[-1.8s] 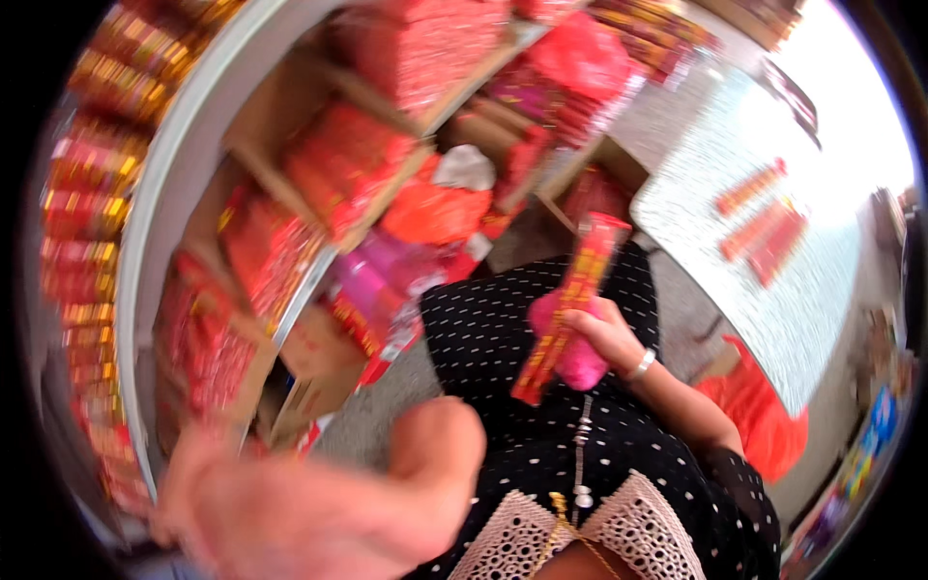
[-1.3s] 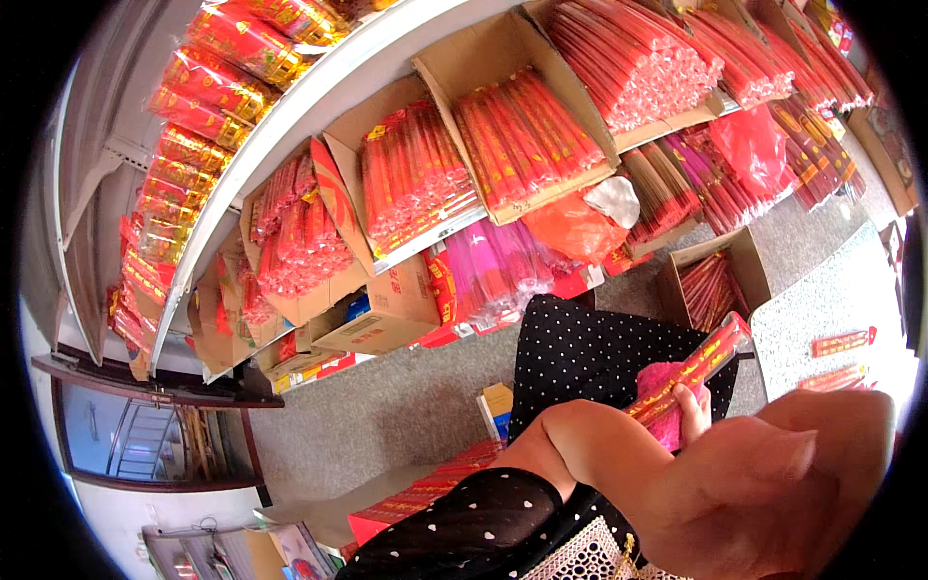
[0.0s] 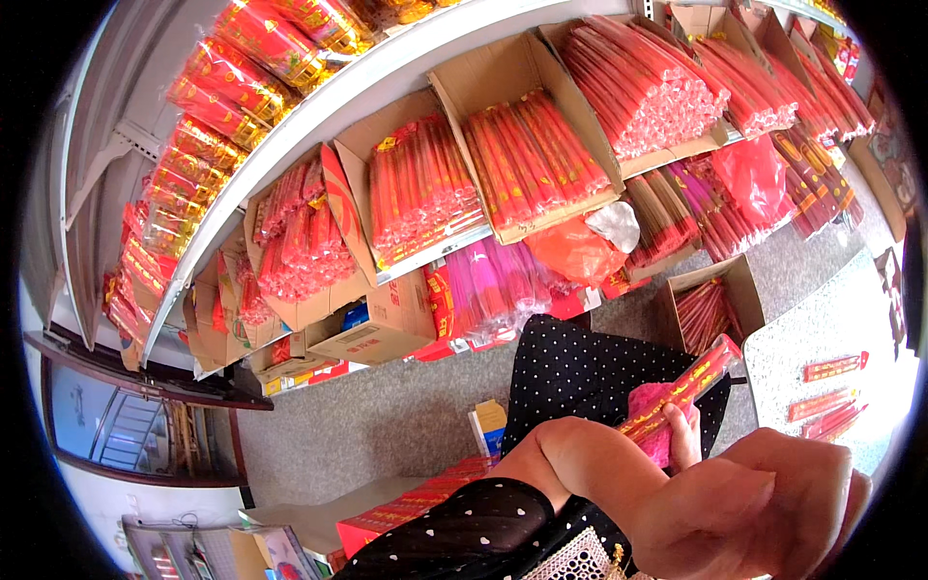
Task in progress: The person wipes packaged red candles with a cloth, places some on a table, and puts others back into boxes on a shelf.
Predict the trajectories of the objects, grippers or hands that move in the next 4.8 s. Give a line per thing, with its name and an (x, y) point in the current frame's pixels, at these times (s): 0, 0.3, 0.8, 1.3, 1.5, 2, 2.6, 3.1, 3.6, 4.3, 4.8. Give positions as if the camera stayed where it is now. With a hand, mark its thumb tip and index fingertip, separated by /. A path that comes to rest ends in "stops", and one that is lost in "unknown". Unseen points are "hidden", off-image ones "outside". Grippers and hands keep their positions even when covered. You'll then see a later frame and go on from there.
clear packet of red candles with gold lettering: (674, 396) (699, 386) (664, 365) (650, 327) (617, 305) (630, 313) (644, 364) (651, 335) (661, 368) (642, 371) (620, 345)
fluffy pink cloth: (655, 420) (669, 438) (651, 396) (667, 381) (682, 379) (596, 408) (716, 294) (632, 395) (617, 399) (721, 340) (756, 335)
left hand: (778, 520)/(769, 554) (670, 408)/(678, 408) (581, 392)/(608, 410) (590, 363)/(618, 369) (577, 342)/(600, 341) (585, 353)/(608, 348) (592, 423)/(611, 402) (596, 414)/(602, 377) (593, 414)/(580, 390) (568, 418)/(565, 412) (561, 396)/(558, 397)
right hand: (669, 405)/(655, 393) (684, 399)/(674, 385) (663, 370)/(652, 362) (673, 359)/(666, 348) (685, 364)/(682, 347) (596, 430)/(598, 399) (724, 286)/(730, 260) (635, 362)/(625, 357) (636, 371)/(623, 354) (747, 315)/(722, 297) (784, 316)/(764, 293)

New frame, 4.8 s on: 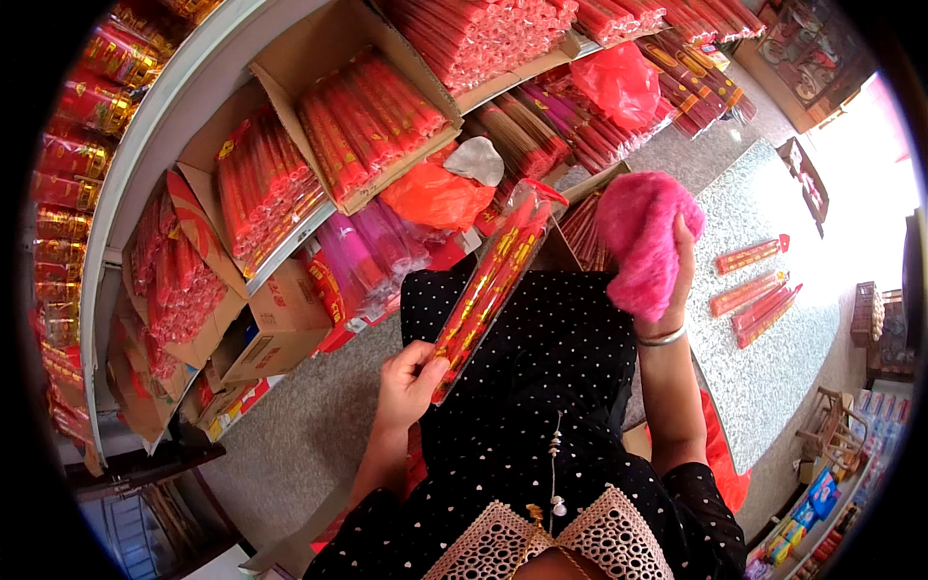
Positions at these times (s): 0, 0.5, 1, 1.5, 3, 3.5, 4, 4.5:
clear packet of red candles with gold lettering: (492, 287) (498, 275) (516, 289) (527, 288) (507, 278) (515, 310) (527, 278) (547, 319)
fluffy pink cloth: (645, 242) (478, 346) (610, 231) (514, 323) (480, 372) (583, 250) (569, 296) (557, 299)
left hand: (444, 357)/(443, 358) (448, 342)/(454, 344) (450, 359)/(454, 362) (471, 355)/(464, 361) (455, 337)/(466, 342) (478, 362)/(475, 363) (471, 355)/(474, 353) (487, 375)/(481, 374)
right hand: (673, 216)/(643, 196) (492, 372)/(474, 339) (607, 211)/(601, 198) (529, 287)/(511, 277) (492, 396)/(477, 364) (592, 259)/(589, 225) (572, 274)/(562, 267) (578, 269)/(557, 259)

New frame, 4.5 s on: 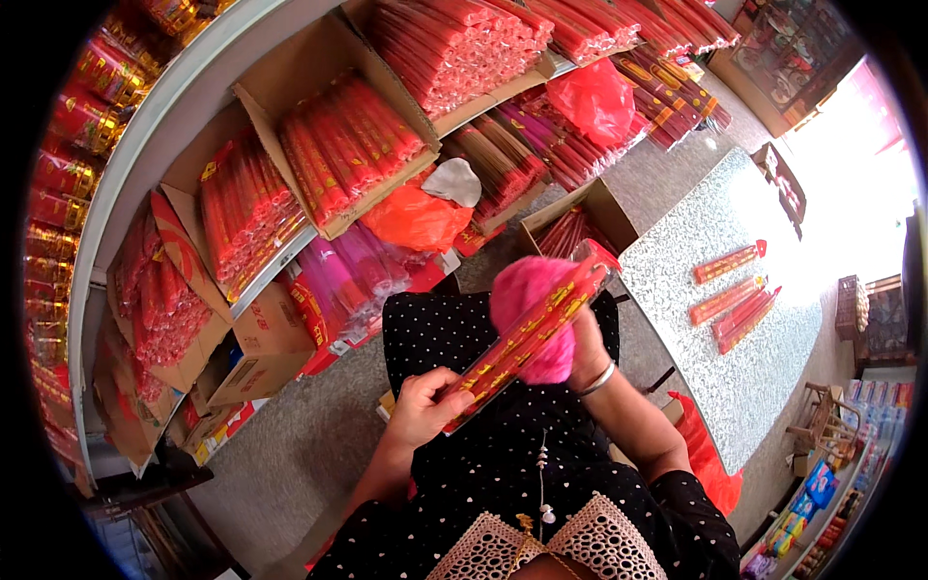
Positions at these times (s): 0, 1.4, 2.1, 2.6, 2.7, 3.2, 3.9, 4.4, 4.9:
clear packet of red candles with gold lettering: (528, 338) (482, 270) (488, 308) (492, 299) (494, 310) (522, 313) (525, 329) (526, 307) (502, 275)
fluffy pink cloth: (536, 318) (473, 368) (531, 299) (491, 344) (521, 296) (528, 328) (605, 270) (511, 339) (489, 393)
left hand: (471, 394)/(465, 393) (421, 347)/(463, 322) (422, 364)/(475, 351) (420, 366)/(464, 344) (429, 374)/(468, 351) (450, 390)/(477, 365) (455, 387)/(460, 381) (461, 374)/(455, 357) (472, 376)/(465, 333)
right hand: (556, 288)/(536, 279) (482, 392)/(469, 353) (530, 307)/(528, 269) (509, 366)/(491, 334) (533, 315)/(523, 280) (532, 305)/(521, 292) (623, 251)/(597, 239) (533, 316)/(497, 299) (472, 380)/(455, 369)

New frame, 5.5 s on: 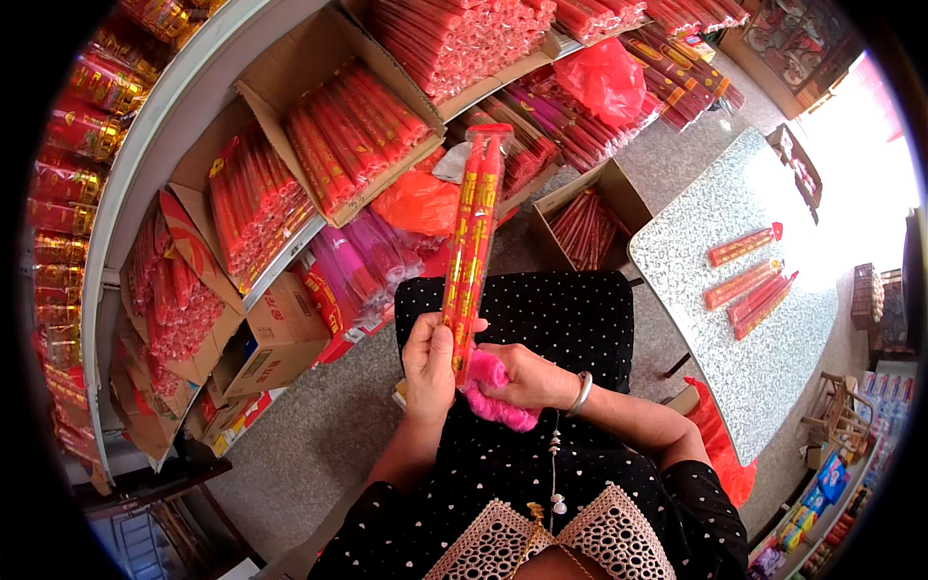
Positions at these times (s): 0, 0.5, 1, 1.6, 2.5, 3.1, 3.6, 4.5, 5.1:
clear packet of red candles with gold lettering: (470, 255) (434, 251) (489, 255) (503, 295) (514, 296) (539, 308) (542, 312) (502, 265) (524, 275)
fluffy pink cloth: (494, 389) (517, 346) (472, 361) (528, 286) (617, 255) (510, 340) (608, 267) (506, 388) (530, 349)
left hand: (441, 324)/(459, 318) (415, 315)/(428, 306) (438, 327)/(462, 320) (449, 347)/(475, 345) (428, 349)/(462, 350) (467, 366)/(481, 357) (471, 368)/(479, 360) (500, 369)/(475, 332) (505, 372)/(479, 319)
right hand: (479, 389)/(473, 376) (523, 359)/(514, 334) (487, 385)/(468, 350) (535, 304)/(529, 267) (623, 236)/(619, 221) (517, 320)/(497, 303) (624, 252)/(598, 231) (480, 375)/(466, 362) (519, 332)/(503, 306)

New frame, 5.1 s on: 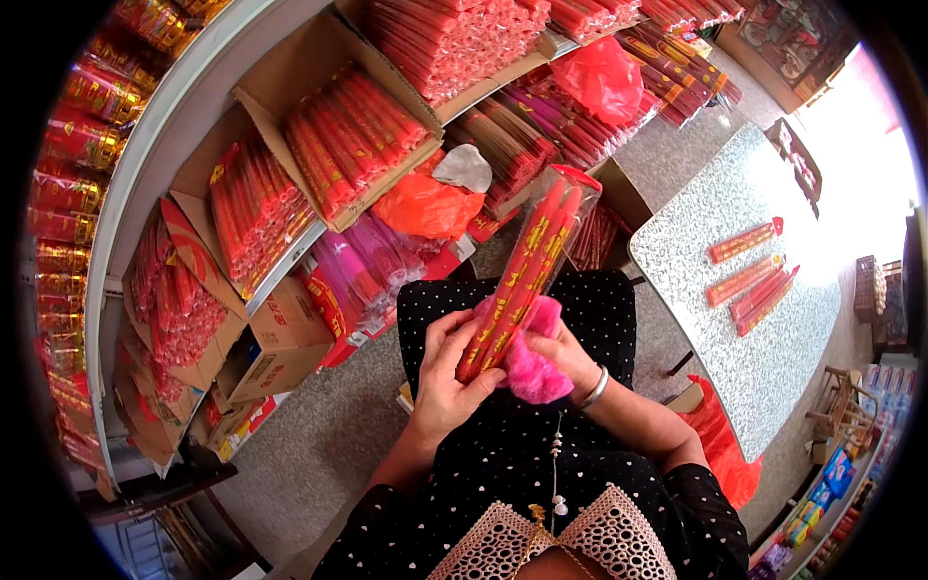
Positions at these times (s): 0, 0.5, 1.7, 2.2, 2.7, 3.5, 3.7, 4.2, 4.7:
clear packet of red candles with gold lettering: (525, 275) (535, 300) (489, 281) (500, 298) (449, 271) (471, 273) (461, 274) (454, 278) (448, 286)
fluffy pink cloth: (532, 349) (600, 269) (474, 392) (584, 257) (553, 287) (505, 320) (499, 326) (501, 336) (504, 304)
left hand: (507, 373)/(480, 320) (504, 390)/(494, 354) (417, 340)/(474, 337) (431, 352)/(482, 352) (452, 338)/(461, 317) (466, 359)/(473, 310) (456, 356)/(468, 314) (442, 362)/(461, 332) (445, 348)/(455, 322)
right hand: (520, 333)/(505, 307) (604, 250)/(579, 231) (497, 408)/(468, 386) (582, 243)/(578, 218) (586, 254)/(558, 247) (494, 344)/(503, 300) (504, 336)/(528, 267) (509, 300)/(479, 299) (544, 276)/(535, 257)

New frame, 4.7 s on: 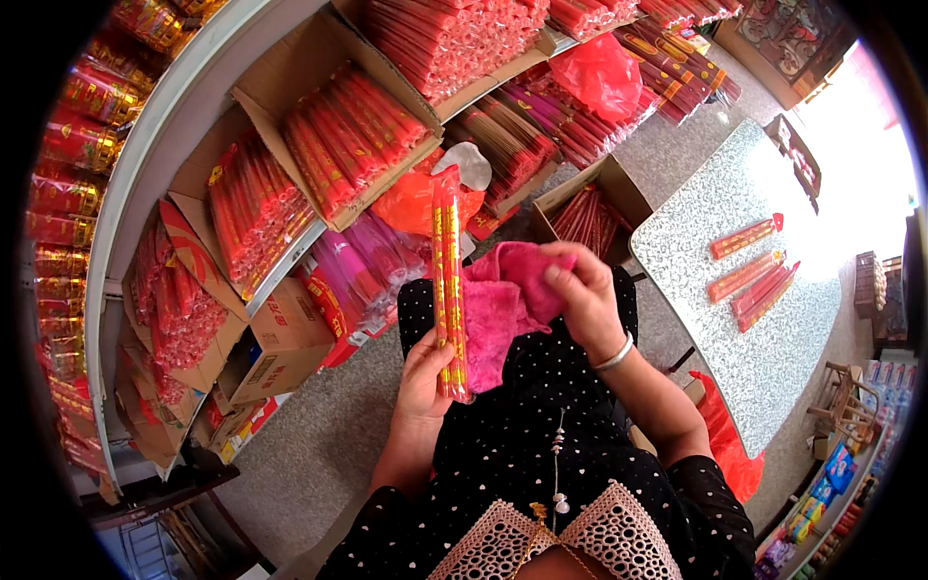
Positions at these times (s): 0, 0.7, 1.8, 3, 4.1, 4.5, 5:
clear packet of red candles with gold lettering: (450, 284) (443, 296) (431, 285) (444, 287) (489, 275) (487, 279) (501, 290)
fluffy pink cloth: (506, 302) (490, 340) (483, 311) (495, 323) (486, 335) (488, 333) (531, 254)
left hand: (447, 347)/(457, 320) (450, 354)/(463, 326) (451, 343)/(456, 315) (467, 348)/(474, 303) (447, 335)/(476, 323) (444, 329)/(479, 321) (455, 337)/(488, 329)
right hand: (546, 274)/(537, 254) (502, 350)/(501, 299) (524, 315)/(514, 290) (489, 331)/(488, 288) (496, 357)/(484, 319) (503, 362)/(488, 329) (527, 288)/(523, 246)

